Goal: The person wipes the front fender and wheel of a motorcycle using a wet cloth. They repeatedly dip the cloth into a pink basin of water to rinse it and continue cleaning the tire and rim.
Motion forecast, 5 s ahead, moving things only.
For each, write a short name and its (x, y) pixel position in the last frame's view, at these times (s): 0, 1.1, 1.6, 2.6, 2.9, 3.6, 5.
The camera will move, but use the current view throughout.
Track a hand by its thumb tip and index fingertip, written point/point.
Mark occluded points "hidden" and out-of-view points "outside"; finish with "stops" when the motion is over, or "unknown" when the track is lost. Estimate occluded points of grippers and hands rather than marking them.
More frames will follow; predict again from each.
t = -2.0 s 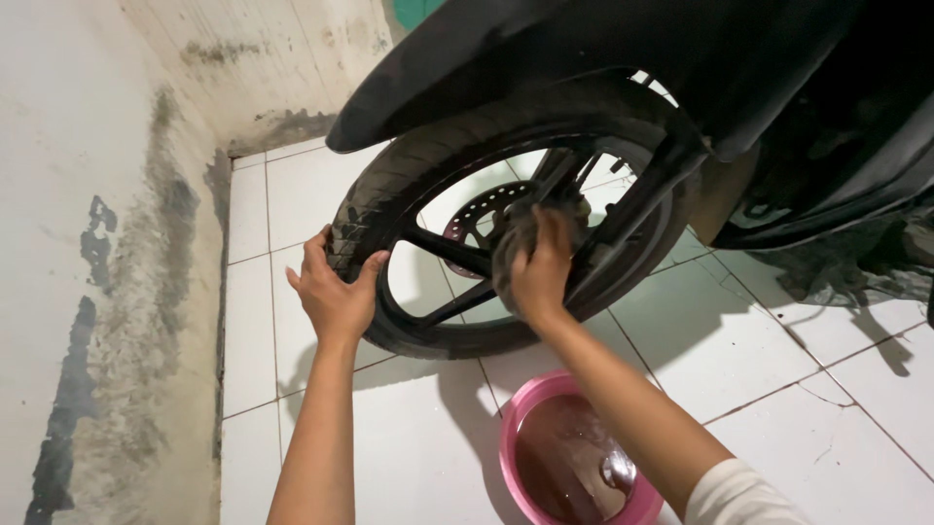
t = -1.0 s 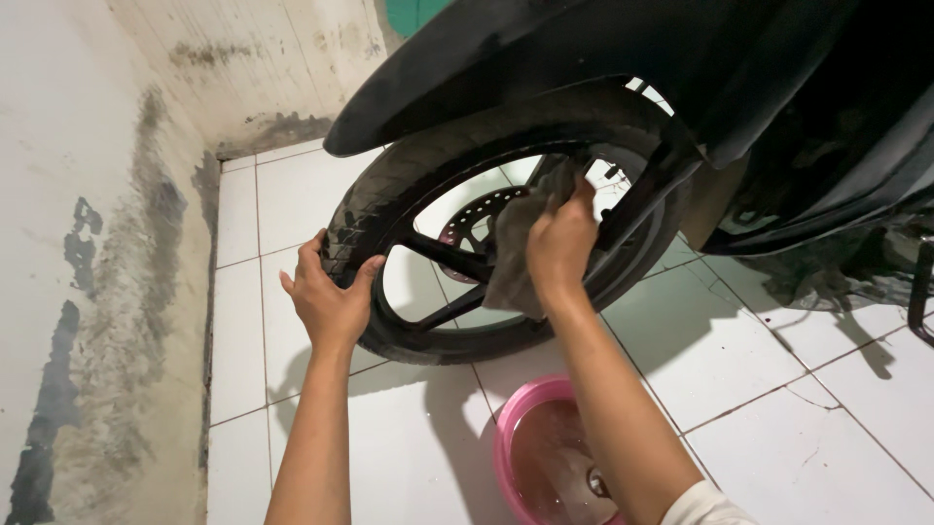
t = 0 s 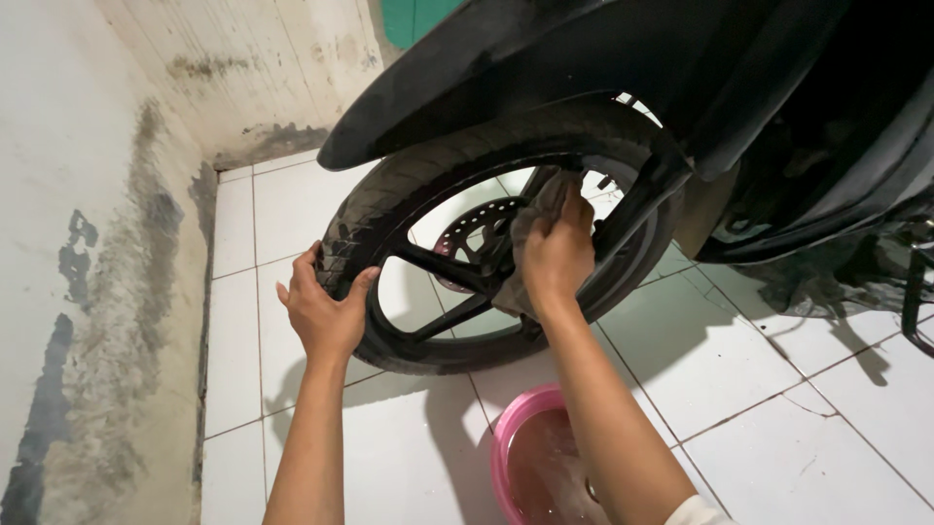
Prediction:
gray cleaning cloth: (531, 233) (530, 221) (507, 265) (493, 289) (493, 290) (405, 311) (502, 267)
right hand: (541, 214)/(575, 183) (535, 201)/(577, 175) (533, 225)/(544, 217) (487, 300)/(505, 260) (481, 300)/(485, 282) (423, 277)/(416, 262) (502, 294)/(517, 282)

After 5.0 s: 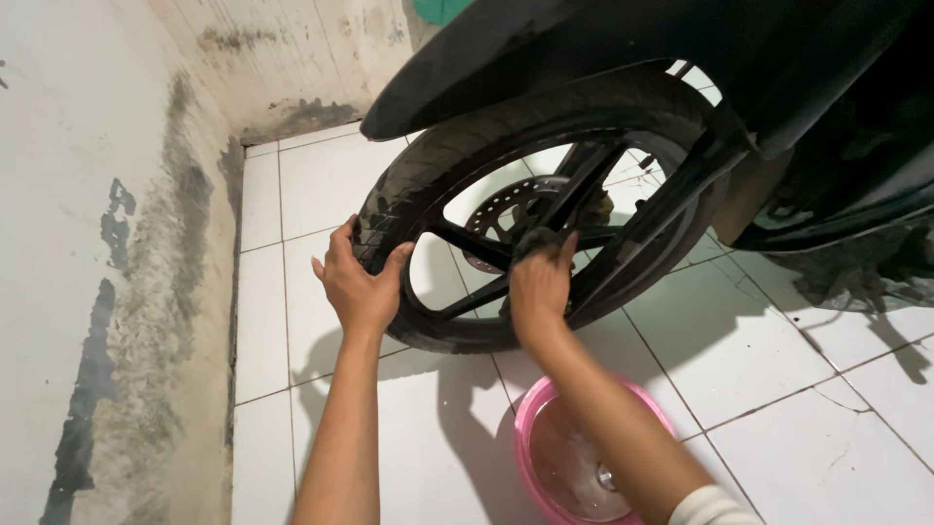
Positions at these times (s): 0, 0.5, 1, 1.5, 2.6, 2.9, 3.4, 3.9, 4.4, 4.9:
gray cleaning cloth: (534, 248) (495, 305) (542, 249) (482, 314) (431, 309) (422, 286) (487, 292) (485, 286) (500, 283) (467, 258)
right hand: (534, 276)/(549, 264) (519, 301)/(514, 267) (511, 268)/(508, 244) (500, 310)/(502, 292) (431, 329)/(431, 309) (421, 281)/(431, 264) (487, 310)/(480, 291) (483, 317)/(477, 285) (499, 304)/(495, 282) (457, 278)/(457, 261)

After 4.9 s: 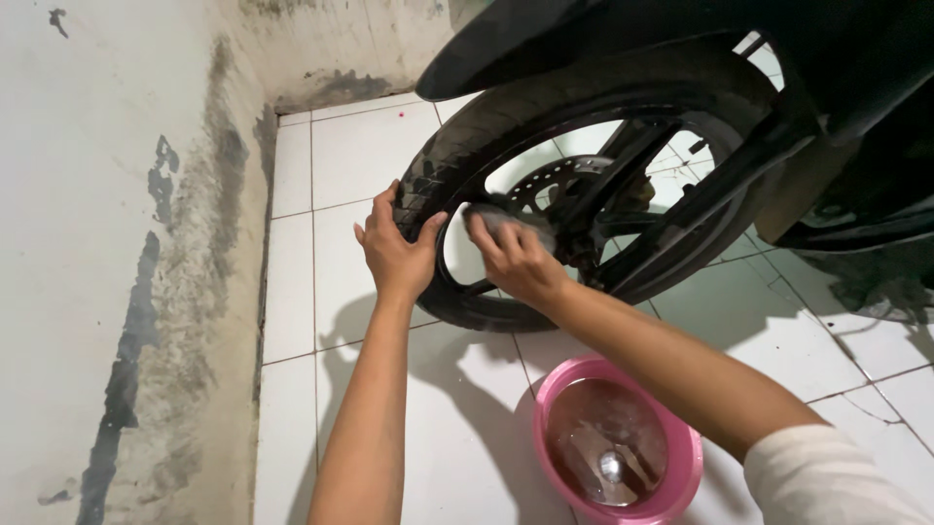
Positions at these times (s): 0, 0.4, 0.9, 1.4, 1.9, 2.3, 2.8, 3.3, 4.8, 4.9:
gray cleaning cloth: (508, 226) (531, 270) (444, 277) (475, 316) (476, 331) (482, 313) (475, 302) (512, 332) (495, 330) (497, 330)
left hand: (447, 214)/(398, 183) (449, 217)/(401, 187) (403, 245)/(381, 221) (404, 257)/(389, 237) (402, 261)/(387, 241) (454, 309)/(444, 302) (416, 296)/(396, 293) (402, 259)/(385, 247) stops
right hand: (496, 246)/(497, 229) (521, 304)/(511, 270) (431, 309)/(447, 263) (464, 313)/(499, 299) (482, 333)/(492, 318) (525, 309)/(500, 295) (479, 299)/(503, 281) (513, 328)/(530, 321) (517, 310)/(498, 312) (521, 305)/(499, 305)

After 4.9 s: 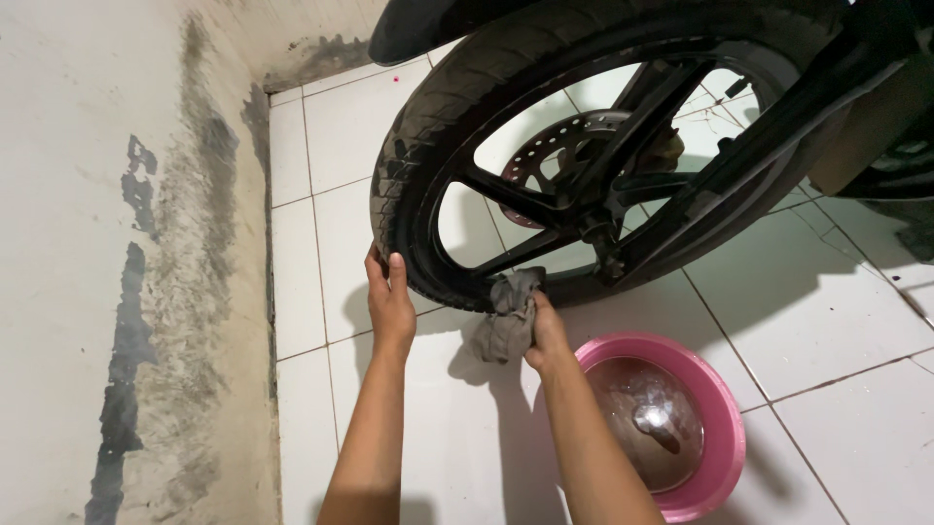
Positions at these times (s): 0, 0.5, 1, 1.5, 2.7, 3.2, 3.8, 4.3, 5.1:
gray cleaning cloth: (508, 315) (512, 328) (541, 281) (528, 275) (523, 277) (485, 313) (504, 301) (454, 288) (426, 205)
left hand: (395, 255)/(379, 240) (507, 297)/(501, 297) (496, 282)/(487, 252) (480, 289)/(489, 251) (480, 297)/(491, 251) (490, 290)/(493, 254) (447, 299)/(451, 278) (417, 291)/(379, 253) (412, 287)/(388, 245)
right hand: (532, 287)/(508, 288) (511, 309)/(519, 285) (582, 251)/(580, 250) (561, 250)/(568, 243) (548, 251)/(548, 239) (492, 289)/(487, 279) (510, 292)/(512, 280) (454, 314)/(450, 289) (434, 228)/(428, 198)

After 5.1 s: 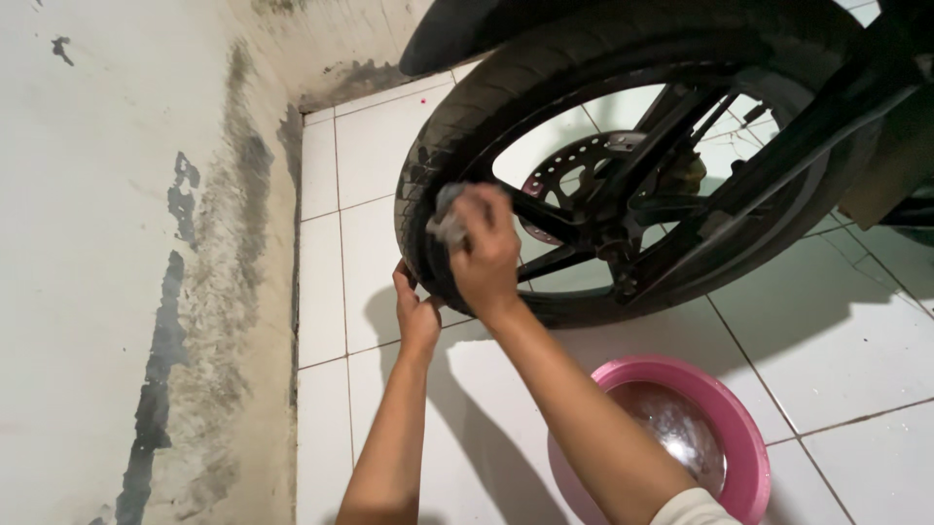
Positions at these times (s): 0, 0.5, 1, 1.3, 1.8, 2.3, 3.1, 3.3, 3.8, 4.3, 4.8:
gray cleaning cloth: (452, 216) (505, 152) (461, 170) (593, 96) (510, 285) (639, 318) (821, 124) (795, 226) (819, 163) (674, 279) (678, 281)
left hand: (435, 296)/(413, 255) (440, 291)/(414, 250) (439, 290)/(412, 249) (441, 290)/(415, 248) (448, 289)/(404, 261) (628, 322)/(644, 309) (716, 233)/(706, 185) (715, 233)/(707, 187) (717, 233)/(709, 186) (714, 235)/(712, 188) (655, 277)/(654, 235)
right hand: (459, 238)/(455, 210) (500, 145)/(503, 127) (459, 210)/(438, 194) (565, 116)/(569, 76) (538, 312)/(511, 301) (643, 369)/(638, 322) (795, 169)/(784, 153) (769, 261)/(751, 243) (799, 195)/(797, 171) (670, 296)/(664, 271) (654, 295)/(651, 278)

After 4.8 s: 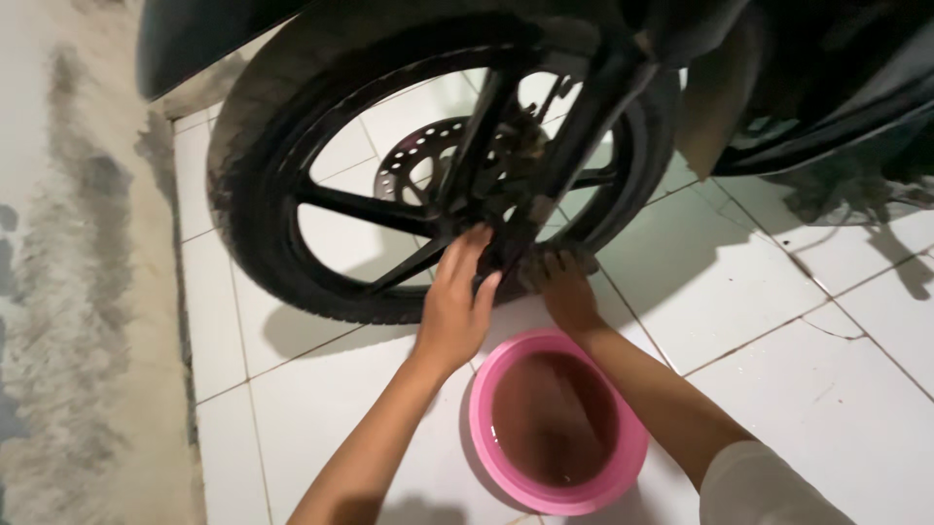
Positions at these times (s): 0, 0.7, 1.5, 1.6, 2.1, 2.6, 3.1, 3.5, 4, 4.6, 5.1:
gray cleaning cloth: (555, 264) (533, 292) (499, 298) (491, 292) (368, 315) (457, 311) (442, 297) (489, 296) (489, 302) (297, 273) (286, 263)
left hand: (491, 274)/(482, 232) (327, 310)/(275, 290) (321, 314)/(281, 287) (321, 313)/(281, 285) (309, 308)/(286, 286) (305, 307)/(287, 284) (309, 305)/(290, 283) (308, 308)/(288, 283) (311, 308)/(287, 285) (275, 290)/(295, 279) (266, 286)/(295, 271)
right hand: (536, 280)/(530, 265) (531, 279)/(547, 270) (507, 284)/(518, 279) (490, 288)/(503, 282) (362, 311)/(380, 299) (459, 309)/(481, 297) (439, 312)/(453, 284) (469, 322)/(487, 287) (473, 296)/(487, 290) (295, 286)/(315, 265) (312, 280)/(280, 255)

